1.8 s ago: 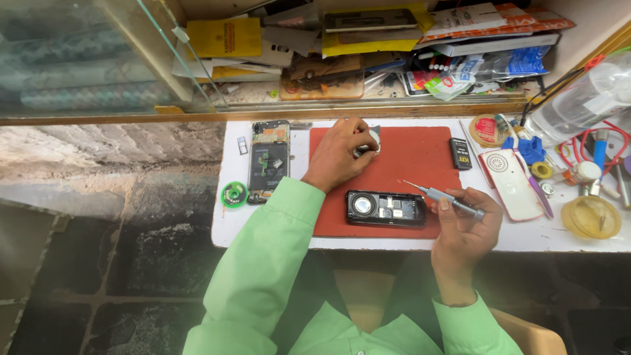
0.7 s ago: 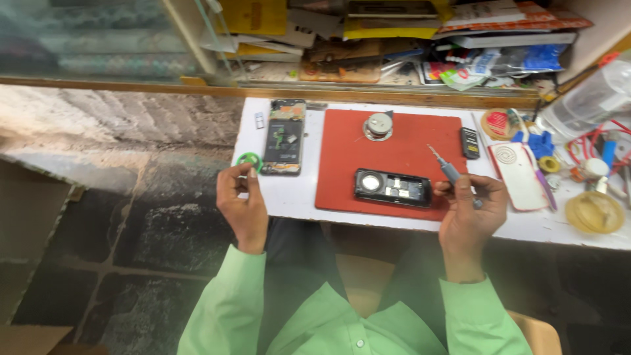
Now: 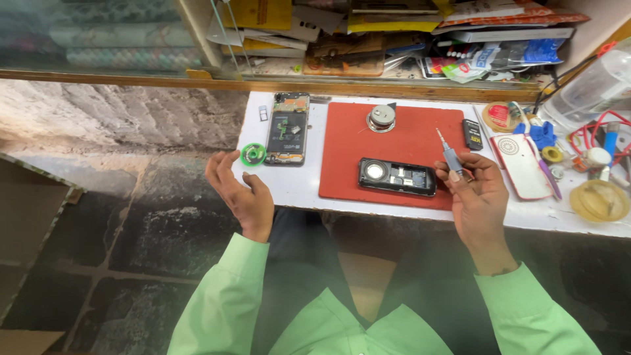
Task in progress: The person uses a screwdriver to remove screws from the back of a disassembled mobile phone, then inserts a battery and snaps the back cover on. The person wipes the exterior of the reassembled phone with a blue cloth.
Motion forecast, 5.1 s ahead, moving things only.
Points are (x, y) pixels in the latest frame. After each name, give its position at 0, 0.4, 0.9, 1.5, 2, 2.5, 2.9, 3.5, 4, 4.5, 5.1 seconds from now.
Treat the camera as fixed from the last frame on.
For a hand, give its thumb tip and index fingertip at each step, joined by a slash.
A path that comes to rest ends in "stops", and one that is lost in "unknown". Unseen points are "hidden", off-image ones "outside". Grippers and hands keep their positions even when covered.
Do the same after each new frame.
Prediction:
grey precision screwdriver: (452, 160) (449, 164) (446, 166) (433, 167) (437, 179) (418, 189) (417, 191) (441, 185) (423, 199) (416, 197) (393, 175)
keypad mobile phone: (396, 177) (396, 177) (396, 177) (396, 177) (396, 177) (396, 177) (396, 177) (396, 177) (391, 180) (382, 183) (380, 188)
left hand: (246, 179)/(237, 154) (256, 167)/(241, 153) (317, 159)/(312, 153) (373, 124)/(367, 121) (353, 151)/(347, 149) (380, 169)/(371, 160) (380, 170)/(372, 162) (387, 189)/(375, 165) (390, 220)/(380, 179) stops
right hand: (455, 175)/(464, 158) (457, 181)/(456, 167) (455, 184)/(454, 169) (440, 185)/(441, 170) (443, 196)/(446, 179) (418, 197)/(421, 189) (413, 199)/(420, 191) (437, 192)/(460, 172) (422, 207)/(437, 186) (416, 205)/(423, 184) (391, 175)/(390, 159)

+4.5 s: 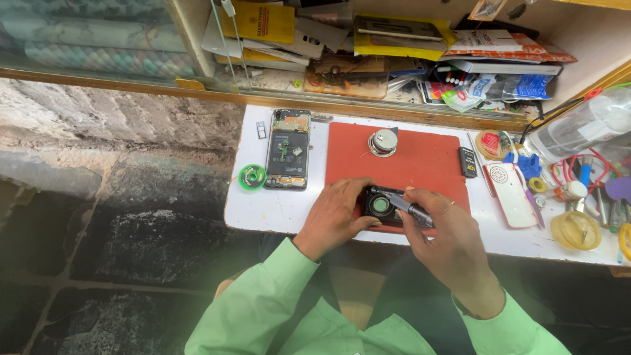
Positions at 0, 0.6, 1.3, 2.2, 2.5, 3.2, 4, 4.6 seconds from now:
grey precision screwdriver: (404, 206) (372, 186) (372, 173) (374, 171) (376, 171) (381, 171) (568, 222) hidden
keypad mobile phone: (395, 210) (389, 214) (394, 212) (395, 211) (398, 211) (404, 213) (424, 212) (431, 216)
left hand: (377, 223)/(370, 182) (377, 226)/(368, 183) (374, 227)/(362, 186) (375, 223)/(362, 185) (374, 223)/(363, 184) (370, 219)/(359, 178) (368, 215)/(358, 174) (364, 208)/(351, 167)
right hand: (403, 213)/(413, 193) (377, 180)/(377, 164) (364, 180)/(359, 153) (367, 172)/(368, 159) (371, 170)/(371, 157) (359, 172)/(359, 154) (503, 198)/(511, 187) (479, 179)/(481, 147)

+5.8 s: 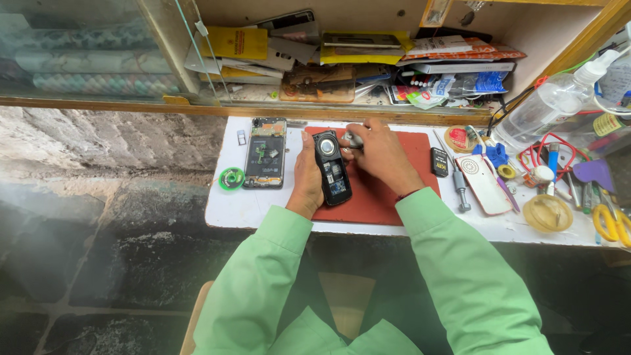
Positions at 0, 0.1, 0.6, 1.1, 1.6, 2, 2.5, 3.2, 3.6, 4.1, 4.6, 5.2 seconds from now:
keypad mobile phone: (332, 168) (331, 168) (373, 147) (373, 157) (380, 162) (379, 166) (373, 165) stops
black phone battery: (439, 162) (439, 162) (439, 162) (454, 181) (470, 179) (398, 166) (438, 146) (376, 180) stops
round silver metal magnet: (352, 139) (361, 138) (436, 135) (443, 151) stops
left hand: (301, 133)/(340, 142) (301, 132)/(337, 139) (349, 103)/(385, 116) (359, 112)/(393, 124) (366, 116)/(402, 130) (365, 119)/(396, 134) (359, 119)/(391, 137) (361, 119)/(396, 140) (361, 119)/(392, 144) (360, 118)/(394, 136) (360, 118)/(393, 136) (387, 160)/(388, 144)
right hand: (354, 152)/(351, 127) (359, 147)/(362, 123) (427, 142)/(441, 124) (454, 199)/(450, 165) (455, 185)/(457, 166) (402, 167)/(412, 146) (452, 148)/(457, 131) (385, 181)/(385, 166) (381, 184)/(381, 164) (379, 186)/(378, 162) (379, 188)/(377, 161) (378, 188)/(403, 146)

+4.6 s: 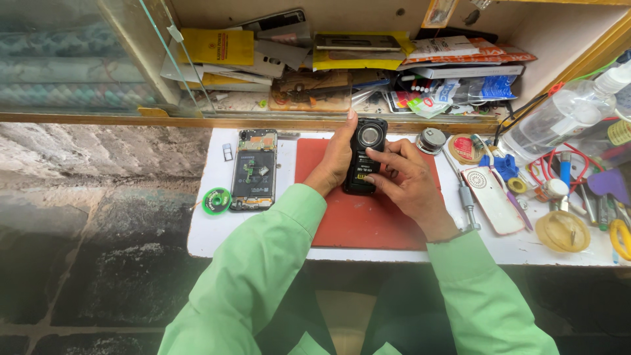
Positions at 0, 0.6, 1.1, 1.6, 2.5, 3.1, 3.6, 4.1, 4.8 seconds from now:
keypad mobile phone: (365, 156) (363, 157) (364, 157) (367, 157) (369, 157) (357, 167) (365, 158) stops
red phone back cover with white inside: (492, 200) (492, 200) (492, 200) (492, 200) (489, 193) (375, 161) (366, 161) stops
left hand: (349, 110)/(382, 128) (376, 152)/(378, 136) (375, 150)/(381, 137) (376, 158)/(383, 137) (354, 111)/(391, 127) (356, 112)/(382, 125) (375, 130)/(380, 126) (378, 130)/(382, 112) (381, 137)/(383, 115)
right hand: (369, 181)/(367, 154) (368, 181)/(393, 138) (369, 180)/(382, 137) (368, 179)/(381, 141) (508, 216)/(509, 219) (401, 181)/(394, 177) (363, 188)/(384, 162) (351, 184)/(384, 152) (349, 186)/(387, 151)

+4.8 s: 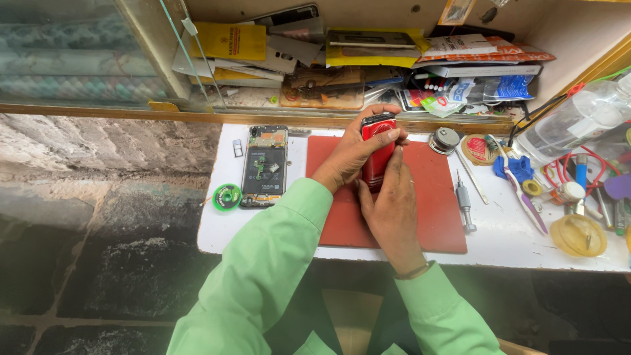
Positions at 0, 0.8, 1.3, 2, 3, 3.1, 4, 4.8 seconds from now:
keypad mobile phone: (378, 152) (376, 146) (379, 146) (386, 146) (401, 151) (407, 151) (401, 155) (383, 169)
red phone back cover with white inside: (379, 156) (378, 149) (381, 148) (386, 148) (402, 153) (408, 151) (405, 153) (396, 157)
left hand: (394, 133)/(396, 111) (380, 127)/(381, 100) (378, 118)/(385, 98) (384, 118)/(395, 100) (385, 127)/(392, 107) (387, 139)/(393, 101) (396, 151)/(394, 133) (357, 99)/(374, 136)
right hand: (360, 182)/(399, 147) (387, 170)/(390, 155) (390, 173)/(391, 156) (395, 171)/(398, 154) (411, 169)/(416, 157) (427, 164)/(417, 156) (411, 168)/(410, 151) (410, 168)/(389, 165)

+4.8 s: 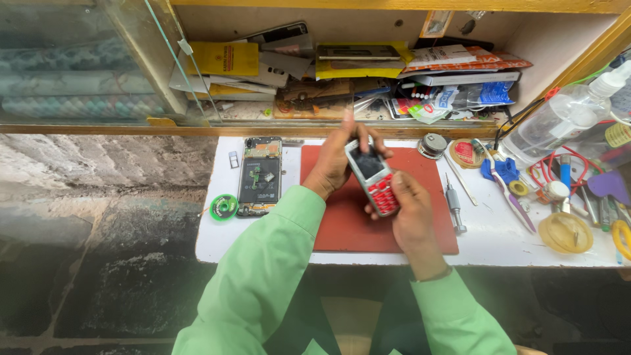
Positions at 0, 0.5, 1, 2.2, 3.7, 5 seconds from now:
keypad mobile phone: (373, 177) (383, 166) (378, 166) (374, 178) (371, 163) (370, 165)
red phone back cover with white inside: (383, 164) (378, 166) (378, 166) (375, 175) hidden hidden
blue cloth: (501, 171) (501, 171) (501, 171) (501, 171) (501, 171) (542, 143)
left hand: (344, 111)/(363, 145) (362, 128)/(376, 129) (369, 133)/(366, 133) (363, 147)/(373, 153) (355, 121)/(386, 134) (355, 121)/(388, 142)
right hand: (399, 174)/(379, 172) (381, 185)/(377, 165) (405, 177)/(390, 167) (371, 197)/(386, 178) (386, 190)/(392, 172) (547, 149)/(559, 150)

